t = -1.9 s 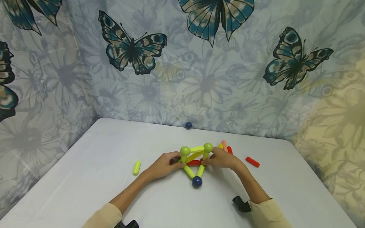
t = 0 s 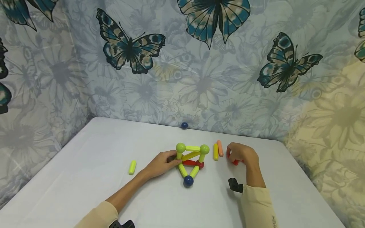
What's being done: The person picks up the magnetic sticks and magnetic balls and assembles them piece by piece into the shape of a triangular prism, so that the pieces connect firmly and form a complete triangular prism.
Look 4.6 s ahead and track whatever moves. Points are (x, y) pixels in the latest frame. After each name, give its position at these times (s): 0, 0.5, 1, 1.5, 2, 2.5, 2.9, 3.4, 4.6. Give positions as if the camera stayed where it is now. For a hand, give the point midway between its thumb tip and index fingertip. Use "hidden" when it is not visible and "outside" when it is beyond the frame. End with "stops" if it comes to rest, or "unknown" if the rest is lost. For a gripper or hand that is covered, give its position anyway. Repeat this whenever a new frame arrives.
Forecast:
short red magnetic stick: (229, 154) (205, 171) (190, 174) stops
dark blue magnetic ball: (184, 125) (184, 125) (184, 125) (184, 125) (193, 131) (216, 139) (195, 163) (193, 168) (193, 168)
short red magnetic stick: (236, 162) (236, 162) (236, 162) (236, 162) (236, 162) (236, 162) hidden hidden (217, 151)
right hand: (236, 160) (209, 172) (194, 176) (199, 126) (194, 133) (213, 142) (196, 169) (204, 165) (222, 157)

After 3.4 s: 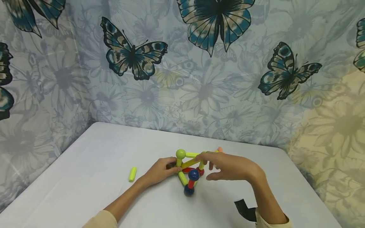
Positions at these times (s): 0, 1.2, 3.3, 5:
short red magnetic stick: (191, 184) (191, 184) (191, 183) (201, 171)
dark blue magnetic ball: (194, 175) (194, 175) (194, 174) (204, 163)
short red magnetic stick: hidden (219, 158) (200, 164) (198, 153)
short lime-green magnetic stick: (133, 174) (133, 174) (150, 169) (192, 160)
left hand: (187, 168) (187, 168) (155, 174) (187, 169)
right hand: (206, 172) (224, 164) (209, 179) (218, 153)

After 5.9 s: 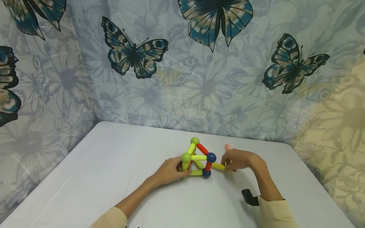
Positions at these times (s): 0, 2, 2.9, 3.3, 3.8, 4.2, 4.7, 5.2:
short red magnetic stick: (208, 166) hidden (188, 164) (186, 163) (185, 162) (182, 161) stops
dark blue magnetic ball: (211, 158) (211, 157) (190, 156) (188, 154) (187, 154) (184, 152) stops
short red magnetic stick: (202, 149) (202, 149) (202, 154) (199, 154) (199, 154) (197, 153) stops
short lime-green magnetic stick: (199, 158) (199, 158) (193, 146) (192, 145) stops
long peach magnetic stick: (228, 149) (228, 149) (228, 149) (228, 154) (229, 154) (226, 161) (208, 174) (192, 163)
left hand: (193, 171) (194, 170) (195, 169) (193, 167) (194, 166) (191, 164) stops

